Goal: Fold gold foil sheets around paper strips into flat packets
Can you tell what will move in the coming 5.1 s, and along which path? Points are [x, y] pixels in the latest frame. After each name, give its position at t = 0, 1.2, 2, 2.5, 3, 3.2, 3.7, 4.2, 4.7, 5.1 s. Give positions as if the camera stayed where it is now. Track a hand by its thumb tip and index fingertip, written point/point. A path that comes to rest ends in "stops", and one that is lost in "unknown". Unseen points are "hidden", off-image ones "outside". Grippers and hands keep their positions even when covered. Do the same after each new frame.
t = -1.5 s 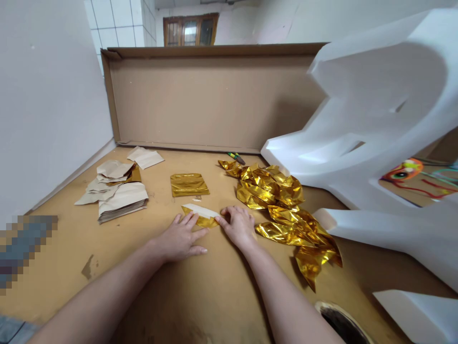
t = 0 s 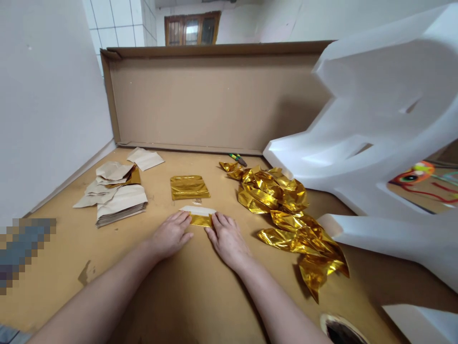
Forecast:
left hand: [191, 233]/[193, 219] [192, 237]/[195, 221] [193, 234]/[196, 217] [190, 226]/[193, 224] [187, 223]/[192, 222] stops
right hand: [207, 225]/[207, 215] [207, 230]/[207, 216] [207, 227]/[208, 215] [213, 221]/[208, 219] [215, 218]/[210, 219] [214, 217]/[210, 218] [214, 218]/[210, 218] stops

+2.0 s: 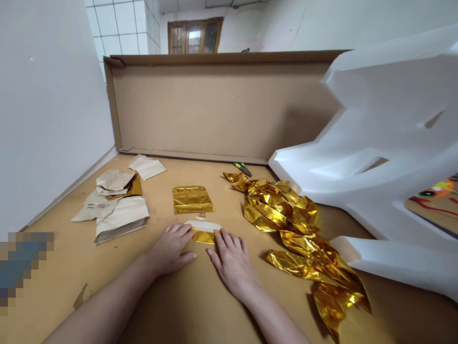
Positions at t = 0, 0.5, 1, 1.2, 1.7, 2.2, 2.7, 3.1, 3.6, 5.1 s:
left hand: [195, 254]/[198, 234] [191, 245]/[195, 242] [189, 240]/[194, 239] [188, 240]/[193, 237] [187, 239]/[192, 242] [186, 240]/[192, 243] [187, 242]/[192, 245] [186, 241]/[191, 243] [186, 240]/[192, 240] [185, 240]/[193, 239]
right hand: [210, 246]/[210, 231] [216, 240]/[211, 236] [218, 236]/[213, 236] [217, 236]/[213, 236] [217, 236]/[212, 236] [217, 237]/[212, 237] [217, 241]/[211, 238] [215, 239]/[210, 237] stops

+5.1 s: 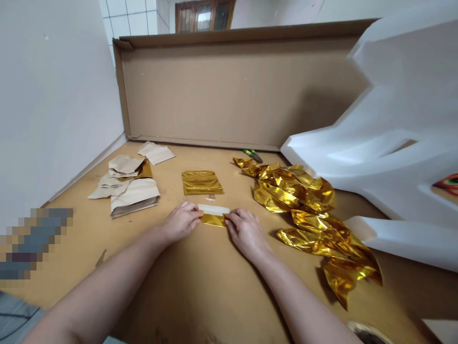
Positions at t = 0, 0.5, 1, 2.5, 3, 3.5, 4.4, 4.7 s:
left hand: [197, 219]/[204, 219] [199, 213]/[202, 214] [199, 210]/[203, 210] [196, 210]/[199, 213] [202, 219]/[203, 220] [204, 221]/[214, 220] [197, 217]/[198, 218] [205, 225]/[205, 221]
right hand: [226, 217]/[221, 216] [226, 217]/[221, 216] [227, 216]/[222, 216] [226, 214]/[221, 217] [227, 216]/[222, 220] [204, 228]/[203, 209] [211, 230]/[221, 209] [212, 229]/[218, 210]

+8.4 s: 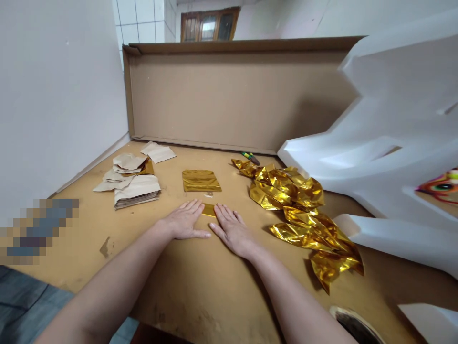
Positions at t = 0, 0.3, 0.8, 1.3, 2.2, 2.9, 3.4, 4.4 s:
left hand: [213, 235]/[204, 206] [225, 236]/[216, 208] [213, 232]/[204, 206] [212, 237]/[204, 206] [216, 232]/[208, 207] [211, 232]/[205, 205] [223, 237]/[214, 206] [211, 232]/[203, 205]

